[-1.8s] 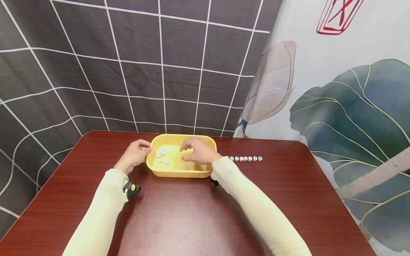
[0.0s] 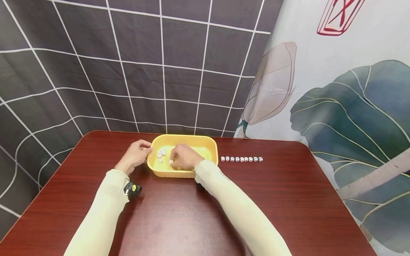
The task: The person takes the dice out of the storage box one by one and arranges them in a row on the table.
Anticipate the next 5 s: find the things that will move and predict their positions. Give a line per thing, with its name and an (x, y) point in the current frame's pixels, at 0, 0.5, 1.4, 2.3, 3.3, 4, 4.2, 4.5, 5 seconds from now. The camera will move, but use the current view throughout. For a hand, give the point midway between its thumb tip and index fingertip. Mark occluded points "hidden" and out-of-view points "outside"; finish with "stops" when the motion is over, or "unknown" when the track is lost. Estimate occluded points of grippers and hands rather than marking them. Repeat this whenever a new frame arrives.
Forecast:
small white die: (172, 162) (183, 155) (215, 150) (247, 152) (267, 158) stops
right hand: (174, 165) (185, 158) (217, 153) (250, 155) (271, 160) (270, 158) (269, 154) (261, 149) (239, 145)

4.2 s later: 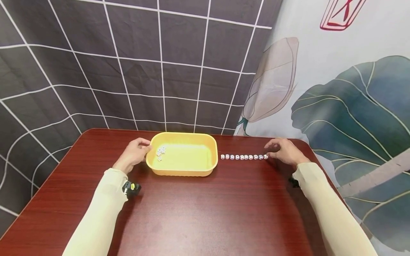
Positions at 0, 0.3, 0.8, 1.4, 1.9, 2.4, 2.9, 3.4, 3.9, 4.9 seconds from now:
small white die: (160, 159) (160, 159) (160, 159) (160, 159) (160, 159) (160, 159) (160, 159) (161, 161) (161, 161) (188, 150)
right hand: (270, 152) (261, 147) (239, 144) (212, 146) (191, 151) (174, 156) (164, 160) (163, 162) (163, 163) (190, 153)

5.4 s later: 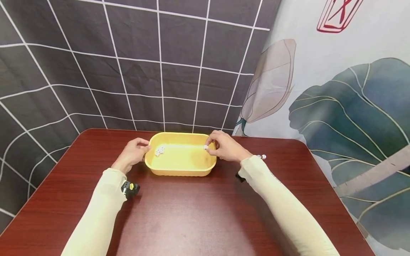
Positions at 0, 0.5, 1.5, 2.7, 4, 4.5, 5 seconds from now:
small white die: (206, 147) (228, 146) (266, 152) (268, 156) stops
right hand: (209, 149) (232, 149) (270, 154) (271, 153) (217, 145) (193, 148) (172, 153)

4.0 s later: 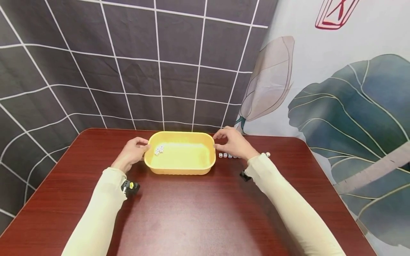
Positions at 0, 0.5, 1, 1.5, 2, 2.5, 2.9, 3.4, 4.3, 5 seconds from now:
small white die: (161, 147) (161, 147) (161, 147) (161, 147) (165, 157) (167, 157) (174, 153) (186, 150) (218, 148) (245, 148)
right hand: (216, 144) (192, 147) (171, 152) (165, 154) (169, 158) (170, 160) (177, 157) (189, 152) (220, 150) (249, 151)

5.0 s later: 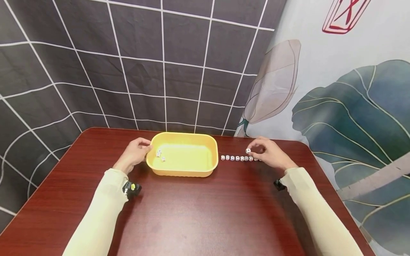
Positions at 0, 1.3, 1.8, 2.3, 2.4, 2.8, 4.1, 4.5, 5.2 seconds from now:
small white die: (248, 151) (277, 157) stops
right hand: (251, 153) (281, 160) (279, 160) (279, 155) (278, 154) (267, 148) (201, 148) (182, 153) (166, 159)

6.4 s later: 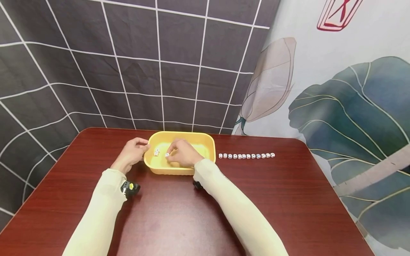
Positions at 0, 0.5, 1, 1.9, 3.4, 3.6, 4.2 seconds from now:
small white die: (167, 155) (179, 154) (198, 149) (237, 145) (279, 153) stops
right hand: (169, 158) (181, 157) (200, 152) (239, 147) (282, 156) stops

